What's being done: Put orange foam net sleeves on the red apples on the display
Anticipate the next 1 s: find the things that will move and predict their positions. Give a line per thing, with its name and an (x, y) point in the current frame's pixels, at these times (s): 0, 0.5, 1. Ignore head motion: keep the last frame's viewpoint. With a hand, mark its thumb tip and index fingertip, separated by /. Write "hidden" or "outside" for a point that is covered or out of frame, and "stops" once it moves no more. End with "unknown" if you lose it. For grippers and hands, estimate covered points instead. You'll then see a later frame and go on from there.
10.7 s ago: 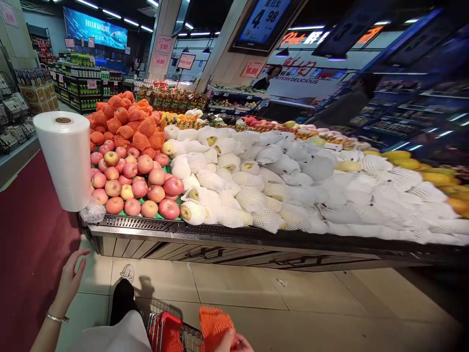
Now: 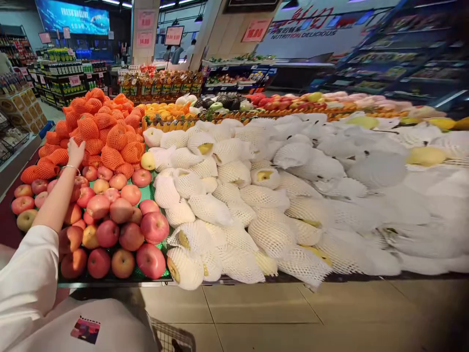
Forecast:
large red apple: (150, 261) (150, 261) (145, 273)
left hand: (86, 143)/(77, 138) (123, 231)/(128, 226) (149, 290)/(148, 258)

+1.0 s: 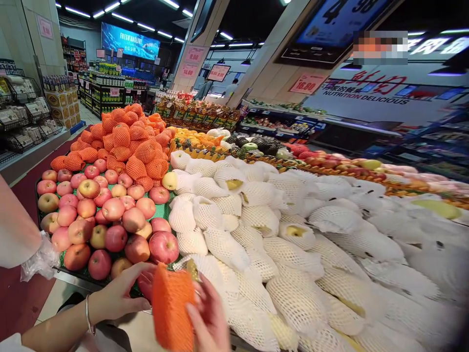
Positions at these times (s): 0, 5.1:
large red apple: (149, 284) (127, 240)
orange foam net sleeve: (174, 308) (139, 250)
left hand: (152, 300)/(157, 269) (128, 231)/(131, 228)
right hand: (179, 294)/(179, 269) (154, 291)/(141, 281)

